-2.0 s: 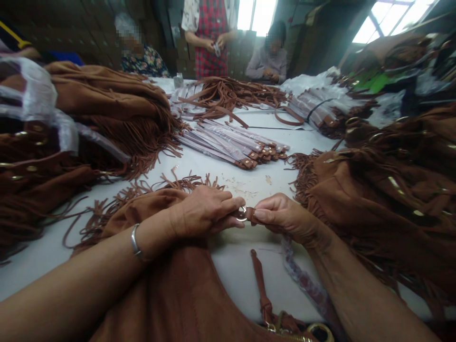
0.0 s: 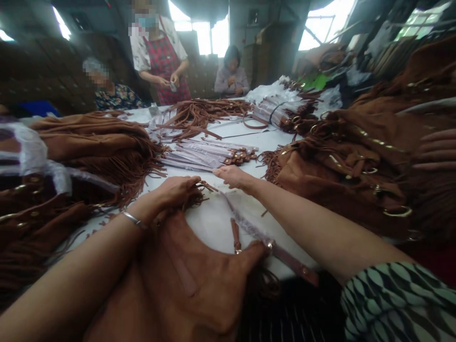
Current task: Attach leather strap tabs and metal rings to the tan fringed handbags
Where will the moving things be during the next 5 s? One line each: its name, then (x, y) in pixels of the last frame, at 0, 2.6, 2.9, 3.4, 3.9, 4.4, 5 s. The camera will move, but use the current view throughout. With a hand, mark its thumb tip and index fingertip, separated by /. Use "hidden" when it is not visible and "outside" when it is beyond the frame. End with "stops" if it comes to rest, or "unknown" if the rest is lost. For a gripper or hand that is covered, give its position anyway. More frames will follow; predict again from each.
tan fringed suede handbag: (178, 276) hidden hidden (154, 232) (158, 223) (143, 223) (140, 218)
plastic-wrapped brown leather strap: (253, 231) hidden hidden (246, 184) (245, 184) (236, 187) (216, 184)

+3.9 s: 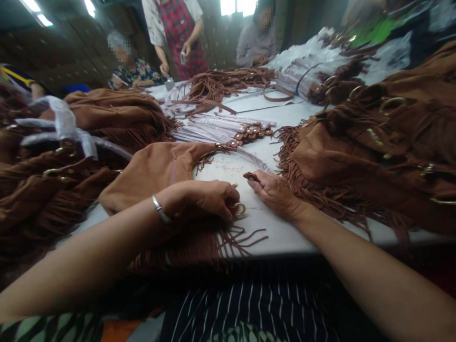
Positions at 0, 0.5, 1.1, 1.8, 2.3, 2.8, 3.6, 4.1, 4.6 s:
tan fringed suede handbag: (160, 185) (145, 183) (145, 180) (133, 182) (139, 185) (137, 185) (140, 182) (138, 186) (137, 186)
plastic-wrapped brown leather strap: (254, 160) (242, 160) (219, 154) (204, 157) (213, 165) (215, 158) (220, 159) stops
left hand: (230, 221)/(231, 213) (204, 188)/(207, 182) (200, 181)/(203, 175) (205, 193)/(196, 181) (212, 204)/(206, 194) (205, 183)/(198, 177) (198, 177)/(197, 167) (200, 183)/(200, 177) (200, 185)/(202, 176)
right hand: (250, 181)/(250, 181) (246, 174)/(248, 180) (206, 176)/(213, 180) (196, 165)/(202, 173) (196, 182)/(213, 186) (201, 174)/(216, 182) (206, 159)/(215, 171) (198, 154)/(211, 168) (196, 160)/(215, 171)

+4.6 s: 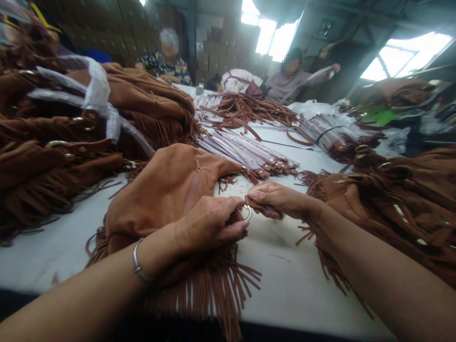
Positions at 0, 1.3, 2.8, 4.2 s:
plastic-wrapped brown leather strap: (264, 198) (269, 206) (272, 206) (269, 212)
left hand: (244, 222)/(247, 211) (253, 238)/(248, 224) (256, 239)/(246, 225) (255, 242)/(246, 229)
right hand: (249, 192)/(261, 209) (258, 221)/(271, 230) (257, 221)/(271, 227) (256, 240)/(266, 254)

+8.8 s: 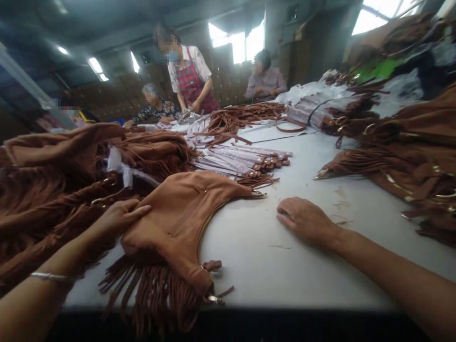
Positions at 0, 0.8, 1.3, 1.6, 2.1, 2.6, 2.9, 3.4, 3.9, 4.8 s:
tan fringed suede handbag: (178, 220) (175, 229) (172, 244) (177, 235) (183, 218) (182, 221) (181, 222) (182, 220) (183, 226) (187, 217)
left hand: (155, 207)/(142, 215) (192, 180)/(188, 180) (206, 181)/(204, 177) (250, 200)/(245, 195) (246, 199)/(245, 195) (246, 200)/(243, 189) (246, 200)/(241, 190) (249, 198)/(244, 190) (249, 199)/(247, 194) (261, 222)/(251, 209)
right hand: (280, 215)/(280, 214) (259, 194)/(253, 193) (252, 183)/(251, 181) (252, 188)/(250, 188) (247, 189)/(251, 186) (250, 204)/(247, 208) (251, 186)/(255, 198) (248, 183)/(249, 190) (251, 182)/(251, 193) (223, 169)/(224, 172)

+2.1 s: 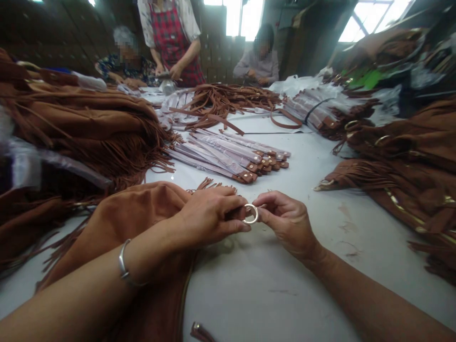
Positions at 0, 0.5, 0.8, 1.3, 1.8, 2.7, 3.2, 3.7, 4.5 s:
tan fringed suede handbag: (132, 266) (130, 272) (127, 276) (130, 274) (131, 282) (148, 242) (157, 232) (164, 224) (134, 258)
plastic-wrapped brown leather strap: hidden hidden hidden hidden hidden hidden (218, 166) (223, 169) (312, 225)
left hand: (248, 225)/(244, 214) (246, 225)/(241, 205) (246, 224)/(239, 207) (250, 222)/(243, 207) (251, 224)/(247, 213) (268, 265)/(249, 235) unknown
right hand: (251, 209)/(254, 204) (252, 233)/(248, 239) (260, 207)/(261, 226) (257, 204)/(254, 213) (258, 201)/(255, 216) (210, 166)/(210, 168) (213, 169)/(208, 163) (231, 157)/(233, 162) (235, 195)/(238, 187)

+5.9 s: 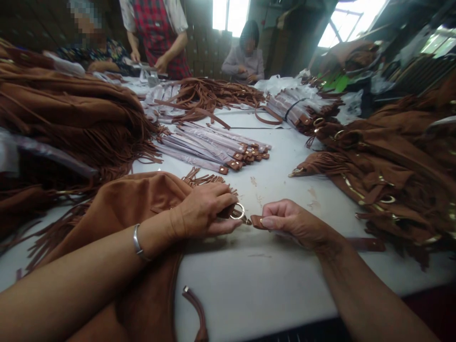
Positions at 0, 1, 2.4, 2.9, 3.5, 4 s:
plastic-wrapped brown leather strap: (321, 237) (308, 232) (300, 247) (323, 258) (320, 250) (315, 248)
right hand: (259, 221)/(271, 226) (250, 226)/(260, 229) (234, 203)/(242, 219) (255, 209)/(261, 219) (247, 235)/(255, 233) (243, 227)/(256, 229)

